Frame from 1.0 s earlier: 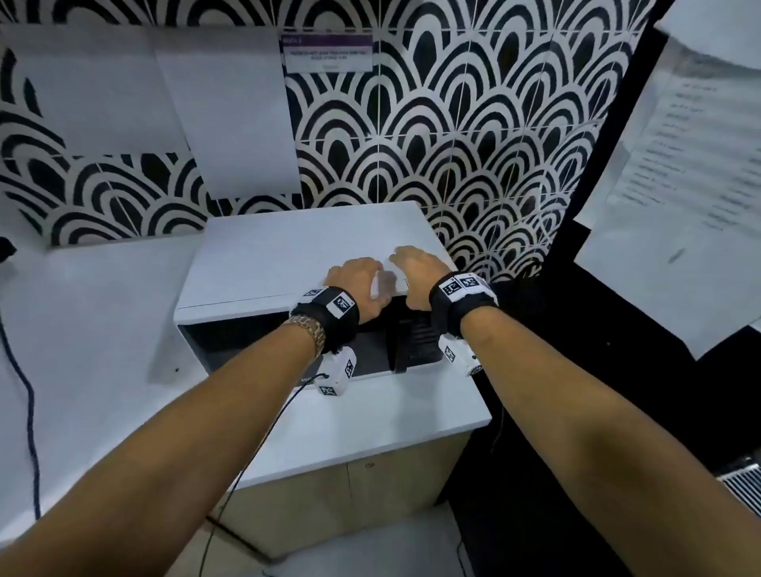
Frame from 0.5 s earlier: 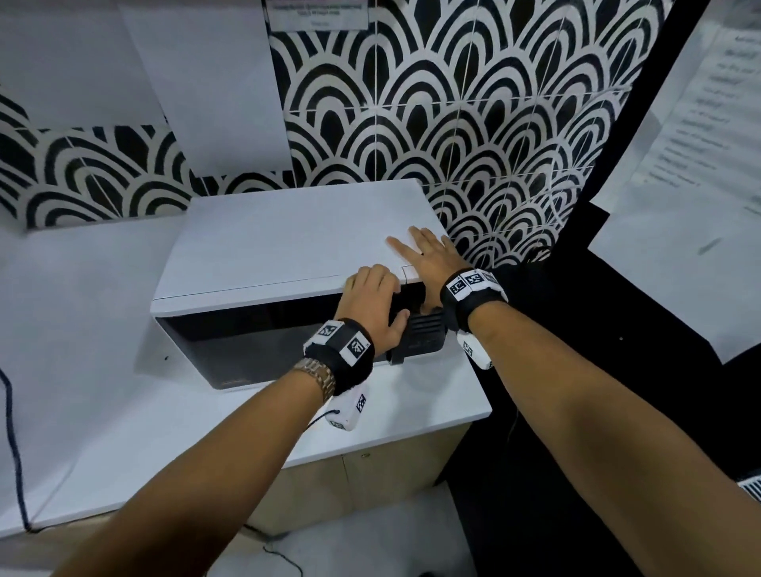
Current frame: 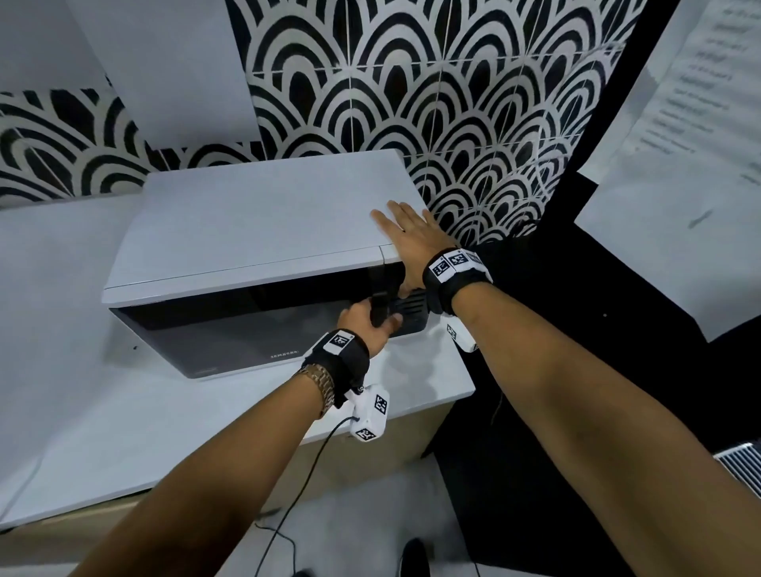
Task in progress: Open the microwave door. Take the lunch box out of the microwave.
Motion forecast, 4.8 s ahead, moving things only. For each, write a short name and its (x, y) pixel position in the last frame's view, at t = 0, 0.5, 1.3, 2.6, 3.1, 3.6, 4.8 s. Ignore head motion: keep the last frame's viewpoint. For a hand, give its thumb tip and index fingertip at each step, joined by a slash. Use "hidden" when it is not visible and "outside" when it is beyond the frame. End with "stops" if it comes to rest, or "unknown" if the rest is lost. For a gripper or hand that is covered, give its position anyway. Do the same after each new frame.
white-edged black microwave door: (252, 316) (250, 315) (264, 342) (205, 420) (200, 422) (202, 425) (219, 404)
beige lunch box with pinkish lid: hidden hidden (299, 300) (272, 314) (271, 313) (266, 314) (302, 332)
left hand: (400, 315)/(386, 311) (383, 314)/(384, 311) (370, 409)/(358, 397) (254, 437)/(233, 439) (245, 453)/(222, 450) (239, 450)/(216, 451) (248, 445)/(238, 441)
right hand: (405, 300)/(379, 210) (405, 301)/(380, 211) (399, 301)/(385, 217) (291, 291)/(330, 300) (288, 295)/(311, 314) (286, 298)/(300, 308) (331, 321)/(331, 311)

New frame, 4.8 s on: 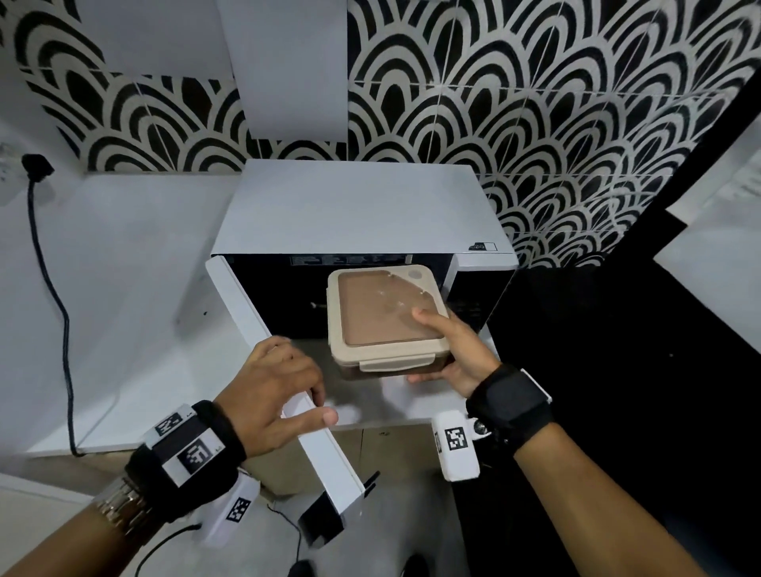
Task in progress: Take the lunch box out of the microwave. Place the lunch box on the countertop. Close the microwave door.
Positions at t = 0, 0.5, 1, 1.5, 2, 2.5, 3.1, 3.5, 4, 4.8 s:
white-edged black microwave door: (281, 375) (329, 346) (327, 364) (383, 348) (383, 348) (383, 348) (383, 348) (383, 348) (345, 340) (324, 313)
beige lunch box with pinkish lid: (385, 318) (404, 264) (333, 275) (206, 332) (192, 381) (201, 367) (205, 366) (195, 361) (165, 361) (165, 361)
left hand: (335, 409)/(317, 407) (385, 340)/(384, 316) (291, 299)/(305, 301) (102, 322)/(129, 305) (144, 384)/(119, 379) (150, 368)/(127, 376) (138, 370)/(116, 380) (134, 329)/(109, 316) (265, 254)/(251, 208) (405, 341)/(403, 257)
right hand: (410, 313)/(406, 304) (441, 251)/(410, 259) (352, 266)/(343, 255) (187, 325)/(197, 296) (174, 365)/(192, 364) (185, 355)/(205, 343) (192, 361)/(222, 340) (198, 351)/(232, 318) (260, 299)/(276, 265) (431, 344)/(438, 272)

